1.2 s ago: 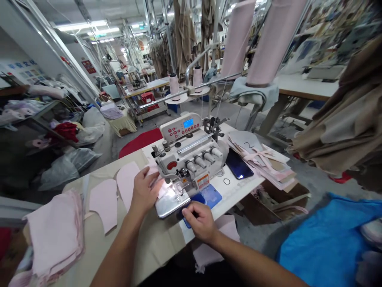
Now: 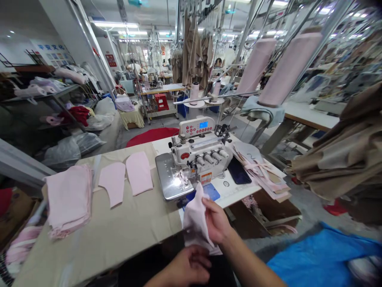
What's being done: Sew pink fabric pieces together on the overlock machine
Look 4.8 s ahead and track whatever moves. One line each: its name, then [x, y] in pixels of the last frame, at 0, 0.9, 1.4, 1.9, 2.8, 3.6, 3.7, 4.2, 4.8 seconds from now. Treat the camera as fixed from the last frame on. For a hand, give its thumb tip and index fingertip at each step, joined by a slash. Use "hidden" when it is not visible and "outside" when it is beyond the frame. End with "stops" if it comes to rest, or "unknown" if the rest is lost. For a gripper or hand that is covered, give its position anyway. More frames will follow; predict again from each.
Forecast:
pink sewn fabric piece: [196, 218] [212, 239] [208, 238] [200, 241] [213, 231] stops
pink curved tapered fabric piece: [113, 181] [113, 181] [113, 181] [113, 181] [109, 181] [113, 219] [117, 232] [121, 236] [116, 241]
left hand: [206, 275]/[208, 255] [196, 247]/[195, 231] [193, 248]/[193, 230] unknown
right hand: [202, 200]/[197, 197] [227, 222]/[226, 225] [227, 218]/[225, 224] [202, 235]/[205, 217] [190, 254]/[182, 245] [142, 210]/[136, 214] [143, 225]/[141, 229] [146, 241]/[151, 240] [156, 228]/[151, 219]

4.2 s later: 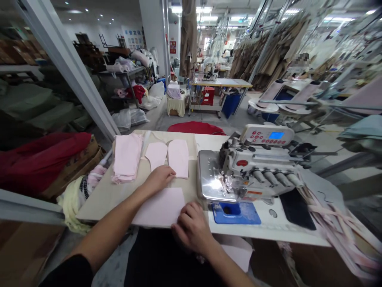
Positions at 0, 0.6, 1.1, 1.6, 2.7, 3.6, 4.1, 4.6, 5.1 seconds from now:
pink curved tapered fabric piece: [162, 209] [166, 214] [166, 214] [159, 218] hidden hidden hidden hidden hidden
pink rounded fabric piece: [178, 157] [180, 159] [153, 204] [153, 203] [157, 211] [217, 203] [218, 204] [219, 192] [212, 191]
left hand: [174, 176]/[176, 176] [181, 174]/[184, 176] [131, 198]/[132, 196] [129, 199]/[132, 197] [178, 188]/[172, 191] [221, 182]/[221, 183] [223, 187]/[226, 188] [226, 195]/[230, 200] [216, 199]/[207, 187]
right hand: [176, 223]/[180, 225] [188, 218]/[188, 208] [178, 205]/[177, 195] [176, 212]/[178, 214] [181, 216]/[181, 206] [216, 210]/[213, 204] [213, 207]/[211, 201] [226, 207]/[223, 207] [236, 213]/[232, 214]

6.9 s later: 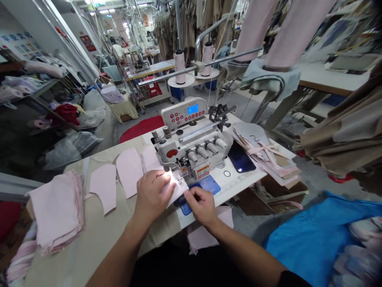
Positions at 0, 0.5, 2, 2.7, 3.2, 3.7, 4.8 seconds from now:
pink rounded fabric piece: [169, 182] [153, 163] [213, 232] [203, 233] [209, 229] stops
pink curved tapered fabric piece: [104, 185] [104, 185] [104, 185] [104, 185] [104, 185] [95, 189] [105, 257]
left hand: [172, 184]/[170, 181] [156, 170]/[157, 166] [199, 241]/[198, 230] [194, 241]/[194, 233] [131, 226]/[136, 225] [100, 201]/[107, 198] [107, 236]/[107, 230]
right hand: [186, 192]/[190, 203] [185, 198]/[188, 205] [230, 217]/[229, 215] [211, 225]/[211, 214] [205, 246]/[204, 224] unknown

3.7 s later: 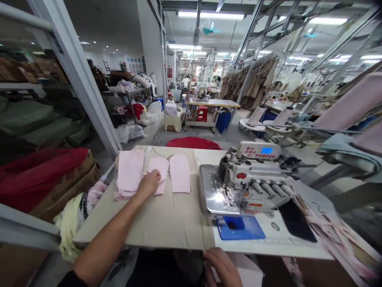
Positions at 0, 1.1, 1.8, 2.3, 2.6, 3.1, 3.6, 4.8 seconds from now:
pink curved tapered fabric piece: [158, 171] [165, 226] [180, 220] [183, 222] [181, 214] [181, 214] [177, 239] hidden
pink rounded fabric piece: [180, 173] [180, 173] [180, 173] [180, 173] [182, 175] [161, 238] [164, 225] [203, 213]
left hand: [160, 182]/[163, 183] [157, 212]/[156, 207] [177, 194]/[180, 189] [185, 185]/[183, 185] [183, 174]/[185, 174] [140, 224]/[140, 224] [140, 220]/[145, 213] [211, 192]/[209, 191]

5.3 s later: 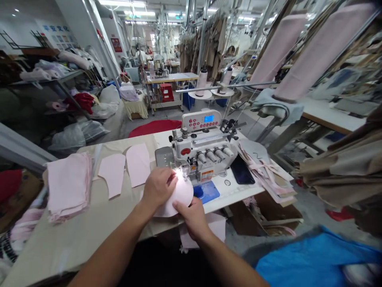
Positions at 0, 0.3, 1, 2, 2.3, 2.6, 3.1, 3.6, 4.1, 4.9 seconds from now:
pink rounded fabric piece: [180, 195] [182, 197] [180, 186] [179, 194] [180, 194] [178, 184] [177, 174] [181, 175] [178, 169] [180, 189]
left hand: [174, 176]/[175, 178] [178, 185]/[180, 183] [181, 186]/[185, 189] [191, 215]/[188, 201] [192, 219]/[191, 207] [204, 254]/[201, 247] [182, 191]/[183, 189] [179, 191]/[180, 190] [183, 191]/[185, 185] unknown
right hand: [174, 202]/[175, 202] [172, 208]/[173, 203] [180, 196]/[179, 199] [192, 195]/[191, 198] [190, 205]/[190, 208] [190, 197]/[189, 198] [186, 196]/[188, 201] [185, 195]/[191, 200] [185, 195]/[188, 200] [184, 195]/[190, 206]

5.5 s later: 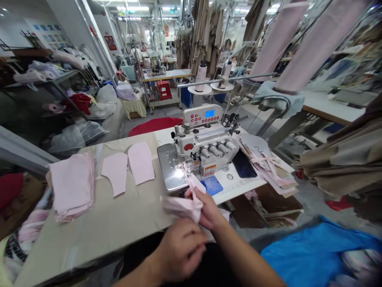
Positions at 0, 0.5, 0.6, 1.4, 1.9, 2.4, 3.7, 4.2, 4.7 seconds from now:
pink rounded fabric piece: [190, 203] [204, 220] [209, 231] [212, 226] [200, 226] stops
pink curved tapered fabric piece: [115, 171] [115, 171] [115, 171] [115, 171] [115, 171] [112, 173] [121, 224] [115, 217] [115, 217]
pink rounded fabric piece: [141, 163] [141, 163] [141, 163] [141, 163] [141, 163] [141, 163] [141, 163] [141, 163] [122, 238]
left hand: [197, 242]/[208, 234] [198, 237]/[201, 224] [197, 241]/[200, 229] [191, 236]/[191, 225] [156, 225]/[162, 221] [111, 180]/[115, 180] [139, 182]/[142, 183] [140, 166]/[143, 166] [85, 237]/[89, 236]
right hand: [195, 187]/[190, 196] [215, 207]/[211, 200] [225, 215]/[221, 208] [229, 210]/[230, 216] [208, 225]/[204, 222] [180, 232]/[172, 231] [158, 224]/[152, 228] [157, 218]/[148, 207] [144, 227]/[140, 225]

